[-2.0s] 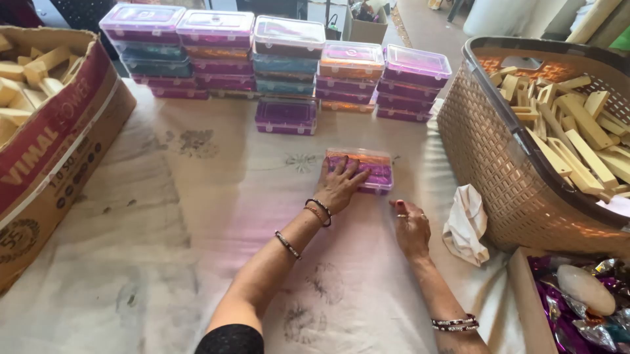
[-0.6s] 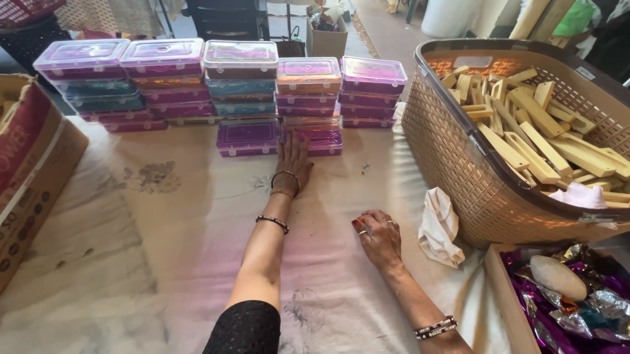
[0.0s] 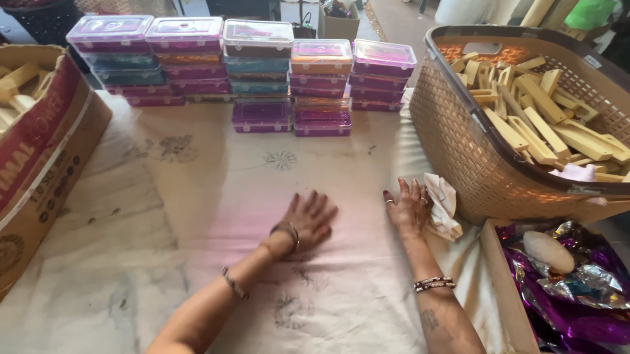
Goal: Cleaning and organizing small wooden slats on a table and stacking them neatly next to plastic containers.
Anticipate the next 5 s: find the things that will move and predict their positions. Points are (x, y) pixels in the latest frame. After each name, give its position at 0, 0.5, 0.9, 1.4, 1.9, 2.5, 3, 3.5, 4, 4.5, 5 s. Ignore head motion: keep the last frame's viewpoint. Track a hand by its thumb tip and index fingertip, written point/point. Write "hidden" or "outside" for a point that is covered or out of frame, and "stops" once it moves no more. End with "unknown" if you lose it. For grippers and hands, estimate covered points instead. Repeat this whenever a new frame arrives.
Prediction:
left hand: (330, 231)/(335, 207) outside (361, 216)/(361, 188) (353, 217)/(351, 193) (352, 218)/(351, 195) (351, 220)/(349, 198) (351, 217)/(349, 197) (351, 218)/(350, 197) (352, 218)/(351, 198) (351, 218)/(350, 198) (353, 216)/(350, 192)
right hand: (385, 194)/(401, 178) (383, 194)/(395, 182) (386, 195)/(398, 183) (384, 198)/(395, 184) (367, 212)/(366, 199) (549, 116)/(560, 104) (530, 125)/(555, 118) (499, 132)/(525, 110) (499, 144)/(518, 117) (515, 128)/(534, 98) (519, 91)/(549, 40)

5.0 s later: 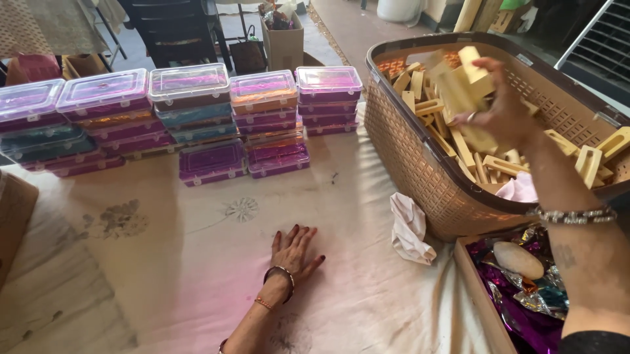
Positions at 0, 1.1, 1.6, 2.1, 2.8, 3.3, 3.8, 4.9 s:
slotted wooden slat: (476, 71) (328, 207) stops
left hand: (321, 258)/(314, 231) (309, 240)/(304, 221) (312, 247)/(306, 225) stops
right hand: (458, 116)/(477, 63) (457, 114)/(460, 95) (463, 134)/(484, 136) (463, 119)/(495, 99) (449, 130)/(466, 125) (446, 127)/(450, 104) (448, 127)/(466, 112) (450, 148)/(466, 147)

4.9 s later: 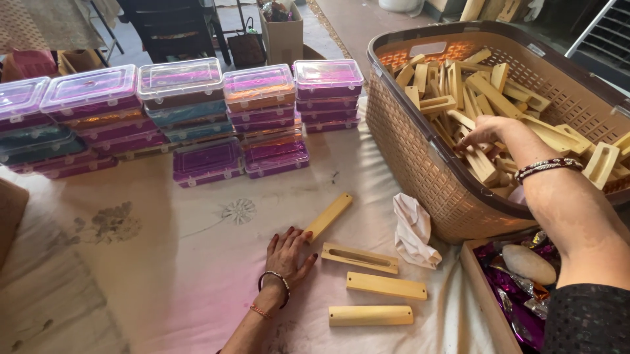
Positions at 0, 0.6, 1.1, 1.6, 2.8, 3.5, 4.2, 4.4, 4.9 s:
slotted wooden slat: hidden hidden (430, 70) (328, 243) stops
slotted wooden slat: hidden hidden (476, 129) (373, 247) stops
slotted wooden slat: hidden hidden (456, 46) (394, 243) stops
slotted wooden slat: hidden hidden hidden hidden hidden hidden (490, 85) (509, 70) (363, 220)
left hand: (313, 257)/(307, 233) (313, 257)/(307, 233) (313, 255)/(307, 231) (303, 242)/(293, 218) (314, 250)/(307, 229) (315, 251)/(309, 230) (319, 259)/(313, 237) (315, 261)/(313, 241) (306, 247)/(300, 229)
right hand: (454, 149)/(470, 148) (483, 141)/(486, 127) (450, 90)/(431, 77) (436, 85)/(429, 88) (445, 137)/(462, 137) (443, 135)/(459, 141) (510, 83)/(511, 81) (540, 77)/(537, 70) (391, 239)/(379, 228)

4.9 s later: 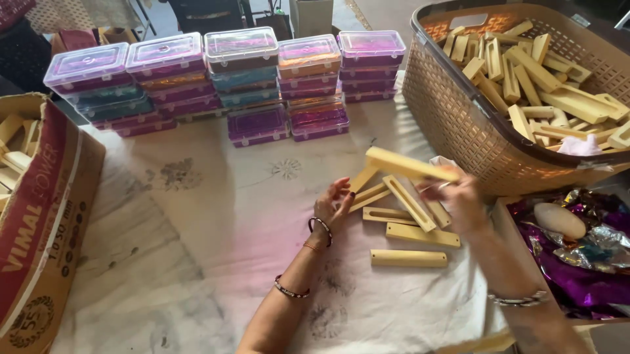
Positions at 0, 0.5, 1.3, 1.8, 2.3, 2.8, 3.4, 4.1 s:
slotted wooden slat: (422, 235) (422, 235) (422, 235) (416, 232) (391, 202) (335, 181) (334, 198) (315, 176)
slotted wooden slat: (408, 203) (405, 195) (389, 161) (413, 182) stops
slotted wooden slat: (411, 166) (341, 189) (343, 190) (341, 188) (342, 189) (319, 183) (323, 185) (309, 169)
left hand: (353, 195)/(348, 179) (329, 179)/(338, 173) (325, 180)/(338, 177) (316, 178)/(334, 176) (316, 179)/(336, 174) (321, 177)/(333, 175) (322, 183)/(321, 173) (303, 185)/(283, 174)
right hand: (438, 183)/(426, 173) (394, 201)/(407, 182) (389, 172)/(395, 157) (400, 234)/(406, 223) (395, 217)/(398, 197) (334, 190)/(334, 172) (333, 207)/(339, 181) (327, 182)/(317, 161)

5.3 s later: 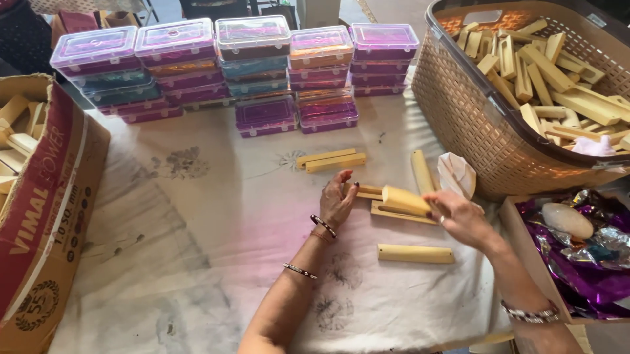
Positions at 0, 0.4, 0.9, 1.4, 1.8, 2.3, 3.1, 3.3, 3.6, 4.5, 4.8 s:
slotted wooden slat: (407, 201) (441, 203) (393, 189) (365, 172) (366, 174) (367, 174) (351, 164) (351, 164) (350, 163) (352, 164) (361, 169)
slotted wooden slat: (404, 213) (404, 213) (404, 213) (404, 213) (402, 215) (406, 217) (398, 214) (395, 205) (385, 187) (374, 207) (387, 205)
slotted wooden slat: (438, 193) (438, 193) (438, 193) (438, 193) (438, 193) (450, 182) (437, 186) stops
left hand: (356, 184)/(350, 171) (386, 212)/(387, 194) (375, 197)/(366, 189) (351, 178)/(347, 179) (352, 179)/(347, 179) (353, 180)/(349, 180) (338, 173)/(335, 174) (338, 173)/(335, 174) (337, 172)/(334, 173) (339, 173)/(337, 174) (348, 177)/(346, 177)
right hand: (429, 210)/(425, 194) (457, 229)/(454, 211) (439, 201)/(436, 188) (432, 208)/(433, 202) (417, 226)/(417, 215) (457, 202)/(463, 196) (404, 228)/(406, 212) (407, 215)/(406, 206) (399, 190)/(396, 183) (384, 227)/(382, 200) (399, 211)/(399, 203)

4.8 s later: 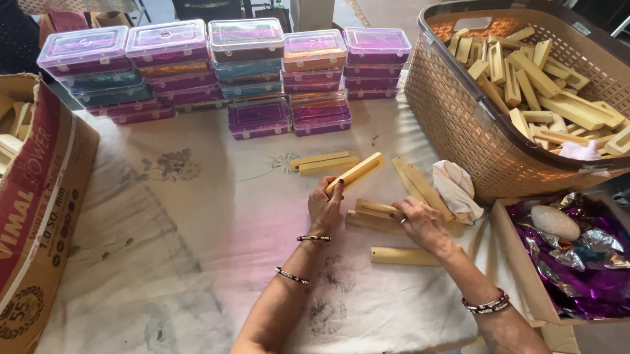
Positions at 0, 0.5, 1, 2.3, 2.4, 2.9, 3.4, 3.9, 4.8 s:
slotted wooden slat: (353, 173) (355, 173) (354, 175) (350, 170) (346, 168) (353, 176) (349, 183) (337, 183) (337, 183)
slotted wooden slat: (380, 209) (398, 204) hidden hidden hidden hidden hidden hidden hidden
slotted wooden slat: (406, 256) (406, 256) (406, 256) (406, 256) (406, 256) (430, 249) (416, 243) (377, 201) (378, 193)
slotted wooden slat: (375, 222) (378, 222) (398, 202) (417, 205) stops
slotted wooden slat: (428, 192) (428, 192) (428, 192) (429, 186) (429, 183) (419, 244) (410, 225) (387, 188) (378, 190)
left hand: (341, 181)/(339, 181) (342, 181)/(341, 181) (341, 181)/(340, 182) (337, 179)/(334, 179) (335, 178)/(331, 178) (341, 182)/(335, 181) (353, 188)/(344, 176) (358, 188)/(360, 180) (363, 193)/(362, 183)
right hand: (391, 216)/(391, 208) (389, 236)/(391, 218) (411, 213)/(413, 198) (432, 196)/(437, 184) (434, 196)/(440, 185) (427, 271)/(423, 239) (414, 238)/(407, 231) (390, 200)/(391, 188) (378, 210)/(383, 192)

